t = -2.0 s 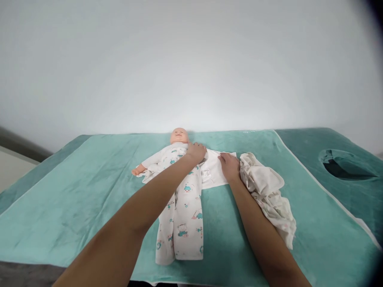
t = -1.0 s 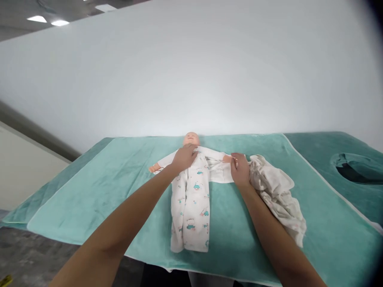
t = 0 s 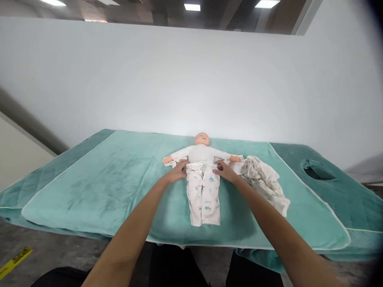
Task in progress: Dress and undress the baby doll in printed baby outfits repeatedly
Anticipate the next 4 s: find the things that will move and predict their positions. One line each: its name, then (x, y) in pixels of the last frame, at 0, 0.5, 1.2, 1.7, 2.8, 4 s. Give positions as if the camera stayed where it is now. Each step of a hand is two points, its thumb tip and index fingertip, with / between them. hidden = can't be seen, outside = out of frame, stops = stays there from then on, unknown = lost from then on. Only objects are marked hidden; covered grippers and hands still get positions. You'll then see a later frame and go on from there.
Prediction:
white baby pants with teal print: (203, 193) (205, 195) (203, 201) (206, 205) (216, 238) (185, 201)
left hand: (187, 175)/(191, 167) (186, 175)/(188, 173) (189, 186)/(190, 183) (197, 218)/(191, 179) (207, 236)/(208, 217) (186, 179)/(186, 179)
right hand: (213, 170)/(214, 165) (212, 173)/(214, 174) (210, 181)/(213, 183) (212, 222)/(211, 186) (225, 247)/(220, 232) (208, 155)/(208, 155)

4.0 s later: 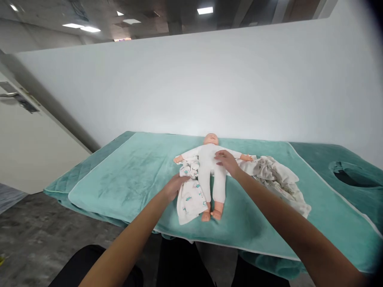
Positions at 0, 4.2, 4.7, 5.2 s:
baby doll: (211, 163) (156, 150) stops
right hand: (217, 153)/(217, 153) (248, 161)/(246, 160) (243, 163)/(240, 163) (266, 179)/(264, 172)

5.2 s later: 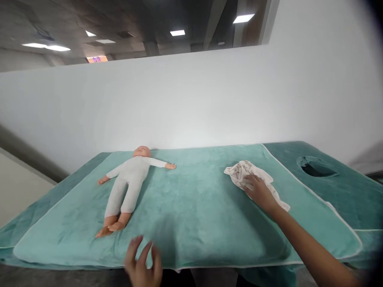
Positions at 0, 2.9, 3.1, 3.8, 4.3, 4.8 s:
cream baby shirt with pastel print: (249, 175) (200, 194) (187, 202) (182, 163) (188, 179) (190, 190)
left hand: (168, 230)/(167, 217) (182, 168)/(185, 165) (190, 168)/(197, 164) (161, 146)/(168, 141) (183, 155)/(189, 154) (177, 155)/(175, 156)
right hand: (246, 186)/(244, 178) (240, 190)/(235, 183) (213, 198)/(209, 178) (211, 158)/(216, 155) (202, 166)/(210, 161) (212, 158)/(213, 153)

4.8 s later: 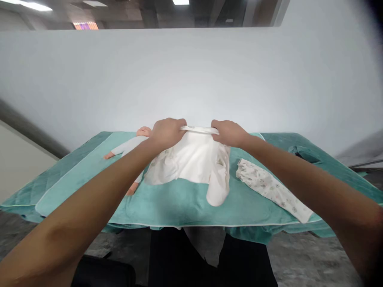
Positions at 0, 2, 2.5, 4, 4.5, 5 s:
baby doll: (133, 146) (133, 146) (133, 146) (141, 152) (197, 159) (203, 163)
cream baby shirt with pastel print: (194, 159) (199, 158) (197, 156) (200, 162) (200, 162) (182, 167)
left hand: (183, 131)/(181, 133) (204, 167)/(204, 161) (202, 169)/(202, 166) (136, 148)/(137, 151) (191, 156)/(190, 155) (181, 152)/(180, 152)
right hand: (214, 137)/(215, 133) (228, 138)/(229, 137) (213, 171)/(212, 169) (151, 143)/(154, 143) unknown

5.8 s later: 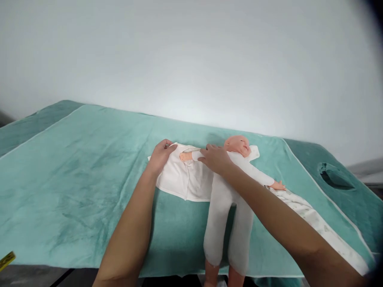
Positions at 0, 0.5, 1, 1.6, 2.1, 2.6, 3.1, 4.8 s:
baby doll: (231, 190) (225, 180) (216, 172) (219, 174) (201, 171) (196, 172) hidden (208, 179)
cream baby shirt with pastel print: (187, 177) (191, 177) (192, 168) (211, 183) (225, 181) (230, 176) (248, 178) (208, 169)
left hand: (180, 145)/(176, 148) (193, 149)/(190, 156) (202, 140)/(197, 149) (233, 157)/(231, 149) (229, 150)/(234, 149) (223, 151)/(227, 151) unknown
right hand: (198, 158)/(201, 155) (237, 167)/(237, 168) (226, 167)/(226, 163) (231, 167)/(224, 158) (228, 168)/(225, 162) (258, 152)/(256, 160) (264, 164)/(256, 150) (254, 164)/(255, 165)

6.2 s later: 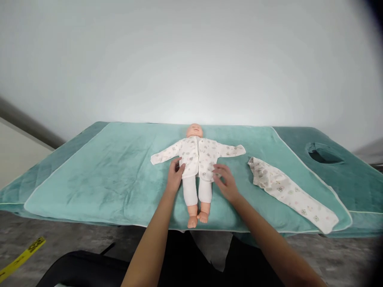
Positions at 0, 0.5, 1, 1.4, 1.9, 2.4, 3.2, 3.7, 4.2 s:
baby doll: (197, 162) (198, 159) (202, 153) stops
cream baby shirt with pastel print: (197, 156) (197, 153) (203, 148) stops
cream baby pants with pastel print: (290, 193) (290, 193) (290, 193) (292, 192) (255, 199) (214, 179) (222, 177) (222, 184) (224, 276)

